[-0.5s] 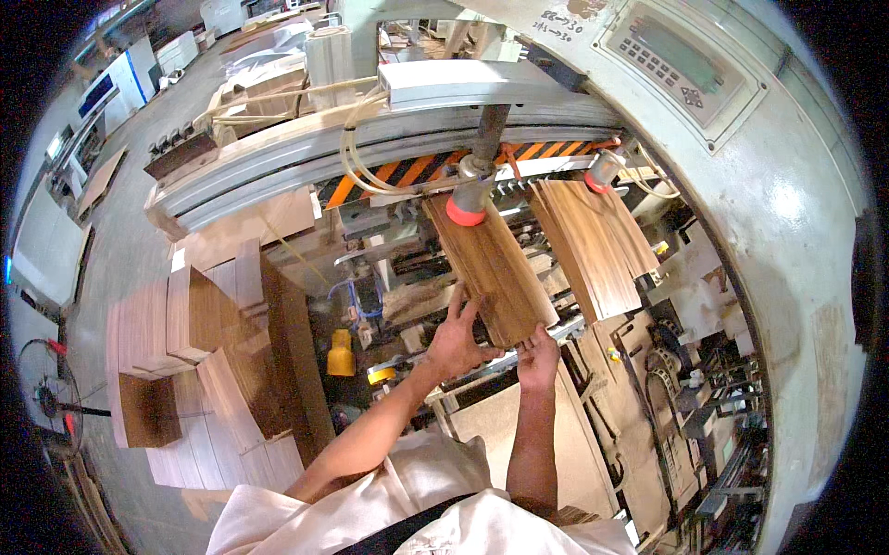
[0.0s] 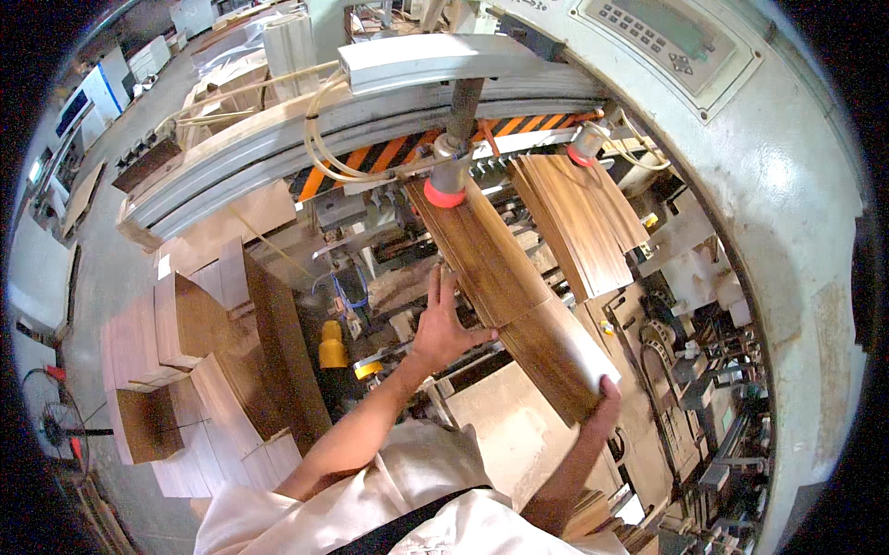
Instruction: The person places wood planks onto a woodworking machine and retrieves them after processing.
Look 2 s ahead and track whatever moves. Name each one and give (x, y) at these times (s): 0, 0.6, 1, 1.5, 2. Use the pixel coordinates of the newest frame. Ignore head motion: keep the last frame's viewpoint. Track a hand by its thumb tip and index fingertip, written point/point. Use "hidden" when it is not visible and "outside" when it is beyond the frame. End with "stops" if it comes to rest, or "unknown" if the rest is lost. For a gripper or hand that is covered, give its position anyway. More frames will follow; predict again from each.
brown wood-grain plank: (558, 361) (631, 330) (581, 236) (576, 237) (578, 406)
stack of brown wood planks: (571, 226) (571, 226) (571, 226) (571, 241) (589, 418)
left hand: (490, 334)/(452, 271) (482, 336)/(458, 273) (478, 332)/(451, 275) (474, 326)/(448, 277) (538, 386)/(539, 385)
right hand: (606, 377)/(601, 371) (669, 395)/(662, 384) (626, 282)/(623, 283) (614, 291)/(608, 286) (569, 474)/(582, 460)

